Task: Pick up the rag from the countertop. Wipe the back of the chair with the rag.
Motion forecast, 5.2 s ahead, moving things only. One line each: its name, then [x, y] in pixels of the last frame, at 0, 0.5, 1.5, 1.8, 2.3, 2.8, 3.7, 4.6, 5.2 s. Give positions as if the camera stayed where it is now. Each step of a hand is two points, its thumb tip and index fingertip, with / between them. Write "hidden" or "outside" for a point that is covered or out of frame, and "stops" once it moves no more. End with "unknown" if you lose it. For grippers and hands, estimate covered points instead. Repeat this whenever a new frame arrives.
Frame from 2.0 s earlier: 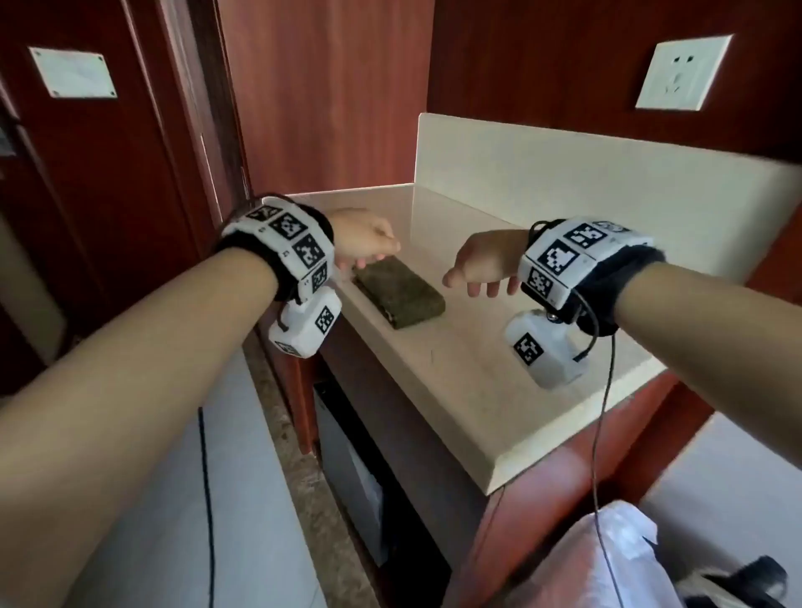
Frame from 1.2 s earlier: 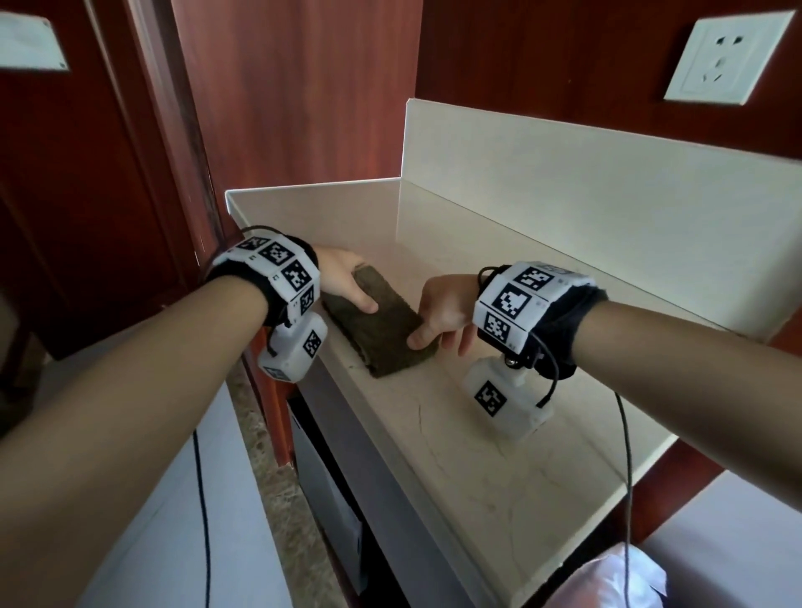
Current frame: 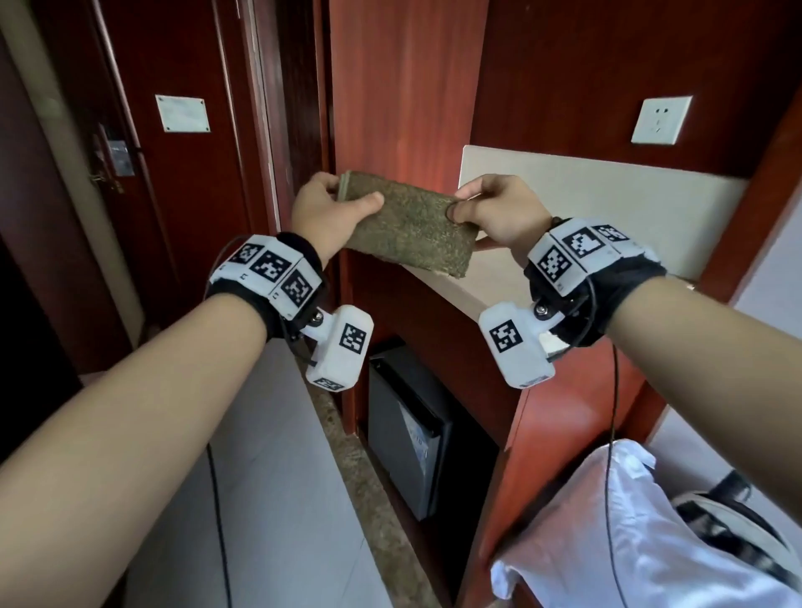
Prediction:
olive green rag: [407, 226] [465, 319] hidden hidden hidden hidden hidden outside outside
left hand: [382, 190]/[358, 185] [412, 256]/[388, 253] unknown
right hand: [451, 214]/[454, 203] [533, 288]/[554, 282] unknown

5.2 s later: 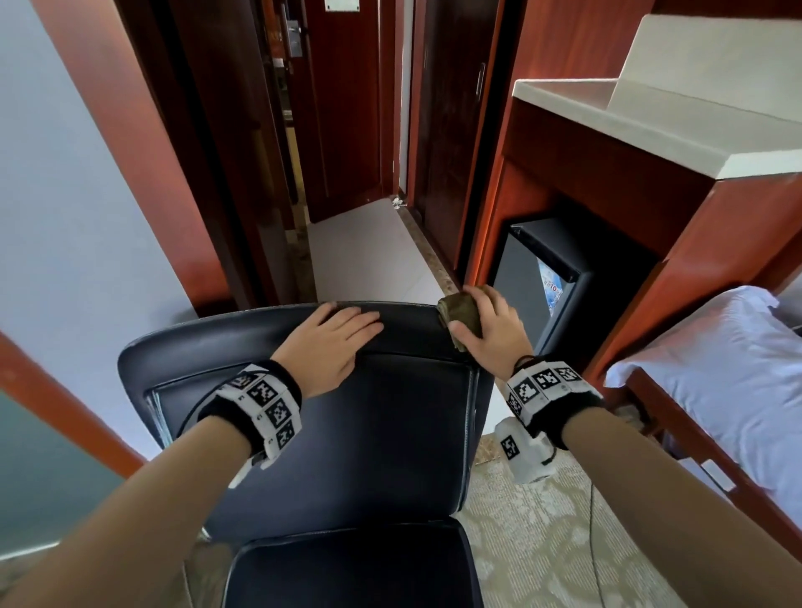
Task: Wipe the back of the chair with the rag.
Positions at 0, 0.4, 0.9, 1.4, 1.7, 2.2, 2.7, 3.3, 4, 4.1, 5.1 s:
olive green rag: [460, 315] [464, 311] [479, 321] [469, 321] [450, 310] [468, 319] [463, 318] [460, 317] [445, 314] [427, 313] [471, 322]
left hand: [343, 375]/[368, 335] [365, 372]/[371, 317] [389, 377]/[375, 312] [403, 376]/[373, 313] stops
right hand: [451, 320]/[465, 286] [449, 307]/[469, 285] [468, 334]/[474, 301] [465, 331]/[462, 302] [444, 318]/[440, 287] [464, 321]/[459, 296] [459, 326]/[452, 299] [454, 318]/[452, 294] [437, 318]/[438, 292] [423, 314]/[421, 288] [467, 330]/[462, 305]

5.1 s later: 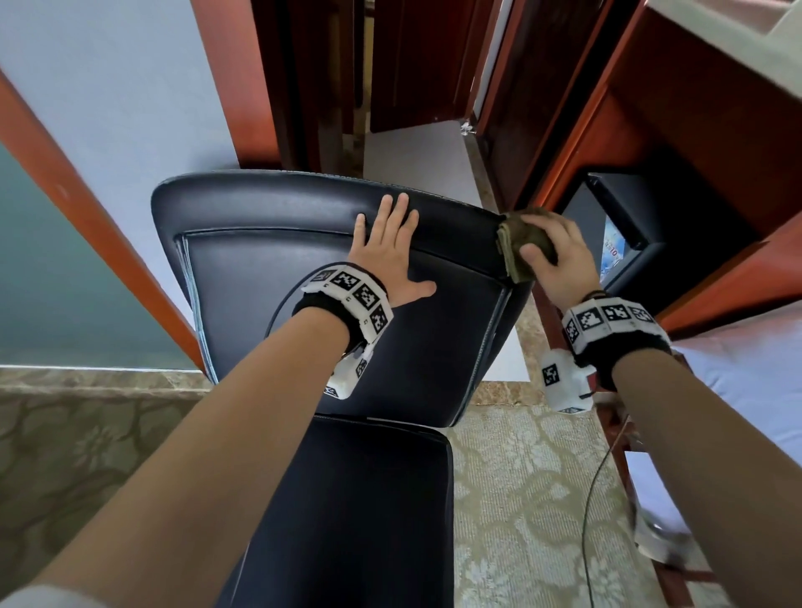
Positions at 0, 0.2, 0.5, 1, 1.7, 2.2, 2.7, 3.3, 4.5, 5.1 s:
olive green rag: [524, 243] [496, 227] [418, 201] [419, 200] [411, 201] [319, 182] [270, 178] [256, 177] [285, 180] [440, 201]
black leather swivel chair: [341, 381] [336, 378] [336, 372] [326, 366] [320, 364] [303, 356] [306, 360] [301, 360] [291, 363] [314, 380]
left hand: [436, 283]/[413, 209] [428, 281]/[412, 206] [364, 267]/[358, 202] [315, 270]/[306, 201] [307, 273]/[307, 197] [251, 259]/[258, 211] [235, 283]/[238, 212] [215, 315]/[230, 257] [232, 321]/[232, 251] [223, 318]/[236, 259]
right hand: [518, 249]/[519, 223] [491, 226]/[492, 201] [413, 203]/[409, 175] [409, 205]/[412, 175] [405, 202]/[401, 175] [316, 185]/[305, 161] [266, 178]/[255, 159] [250, 176]/[244, 158] [281, 188]/[267, 164] [437, 207]/[435, 176]

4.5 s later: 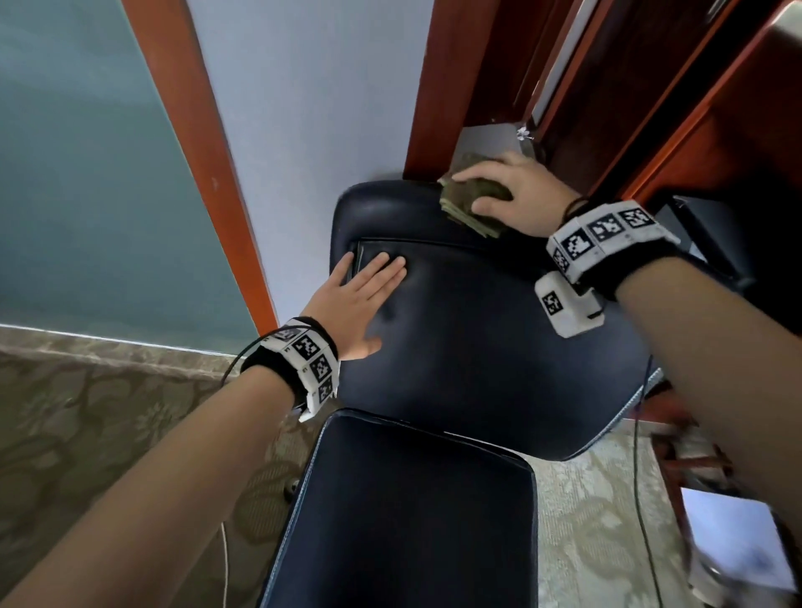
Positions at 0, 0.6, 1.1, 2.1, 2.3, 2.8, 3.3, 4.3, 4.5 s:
olive green rag: [474, 198] [641, 235] [715, 328] [669, 347] [666, 346] [665, 342] [667, 345] [682, 349] [722, 378]
black leather swivel chair: [454, 389] [466, 407] [482, 413] [480, 408] [484, 412] [497, 416] [502, 418] [539, 428] [542, 430]
left hand: [386, 336]/[402, 266] [378, 332]/[398, 272] [445, 338]/[470, 279] [473, 349]/[479, 275] [477, 352]/[478, 278] [474, 349]/[477, 275] [482, 352]/[481, 278] [527, 364]/[529, 285] [529, 362]/[535, 286]
right hand: [471, 206]/[454, 179] [641, 243]/[637, 208] [705, 343]/[720, 311] [678, 347]/[704, 327] [680, 341]/[697, 329] [666, 340]/[686, 323] [667, 343]/[683, 329] [660, 367]/[672, 348] [706, 391]/[717, 373]

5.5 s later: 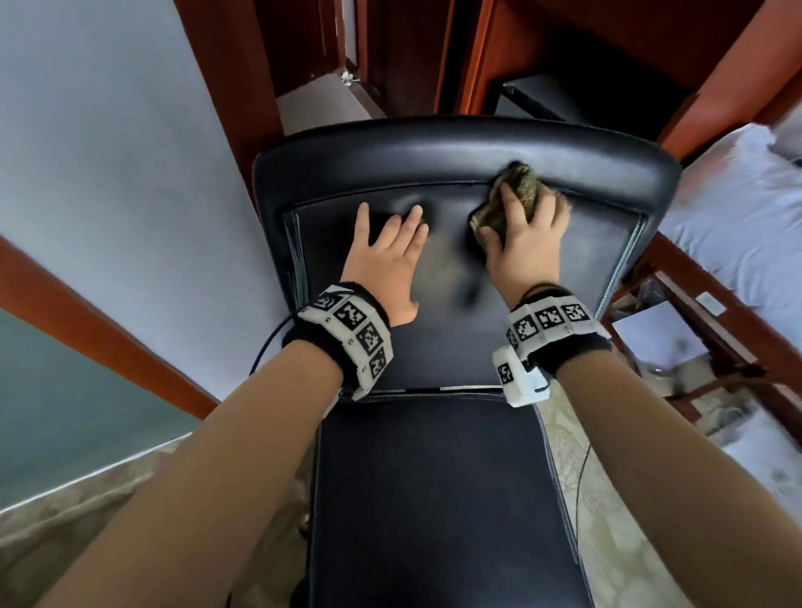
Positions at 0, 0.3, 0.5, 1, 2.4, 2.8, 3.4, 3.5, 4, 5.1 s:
olive green rag: [509, 204] [550, 211] [555, 213] [493, 203] [476, 210] [444, 210] [433, 205] [404, 210] [443, 213] [380, 213]
black leather swivel chair: [441, 353] [434, 352] [427, 349] [422, 343] [424, 346] [428, 346] [425, 339] [422, 339] [415, 342] [410, 338]
left hand: [416, 296]/[424, 218] [407, 292]/[426, 217] [411, 292]/[423, 218] [382, 281]/[408, 213] [367, 292]/[377, 216] [355, 275]/[381, 213] [324, 202]/[336, 121] [318, 206]/[334, 124] [315, 202]/[333, 122] [274, 206]/[326, 147]
right hand: [484, 231]/[504, 195] [540, 226]/[553, 189] [547, 225]/[563, 191] [468, 241]/[483, 193] [467, 228]/[463, 178] [441, 241]/[426, 190] [418, 234]/[425, 183] [389, 246]/[390, 195] [436, 236]/[437, 187] [366, 232]/[373, 187]

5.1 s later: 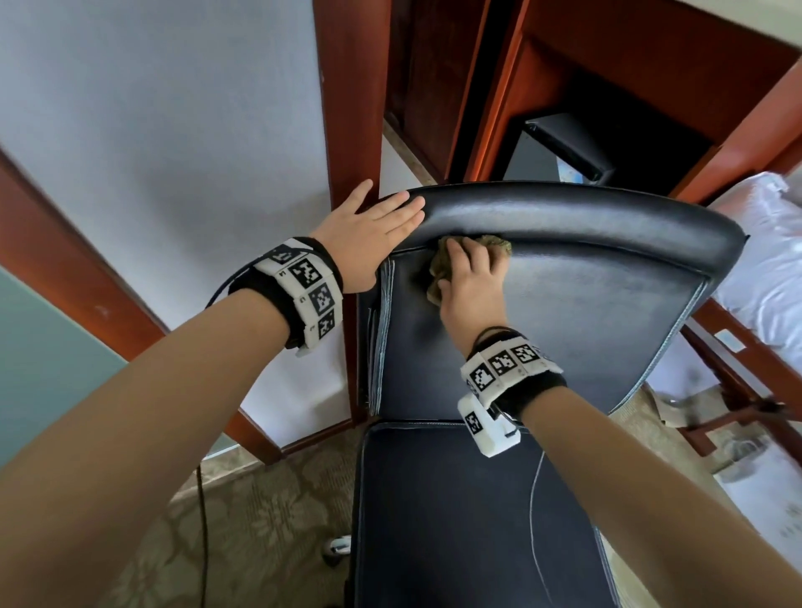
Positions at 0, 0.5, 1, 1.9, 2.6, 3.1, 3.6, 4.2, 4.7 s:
olive green rag: [461, 265] [453, 267] [598, 266] [538, 265] [453, 267] [454, 267] [422, 265] [415, 265] [428, 261]
black leather swivel chair: [496, 386] [503, 390] [515, 390] [514, 393] [490, 391] [489, 388] [497, 387] stops
left hand: [369, 258]/[421, 206] [366, 246]/[424, 203] [384, 254]/[434, 202] [393, 266]/[432, 206] [365, 235]/[422, 199] [357, 242]/[419, 203] [361, 248]/[419, 205] [382, 263]/[419, 205] [385, 283]/[420, 206]
right hand: [447, 281]/[455, 240] [456, 286]/[439, 241] [605, 280]/[603, 239] [526, 273]/[532, 231] [440, 277]/[452, 240] [443, 279]/[453, 239] [411, 314]/[413, 264] [401, 287]/[398, 244] [418, 310]/[415, 268]

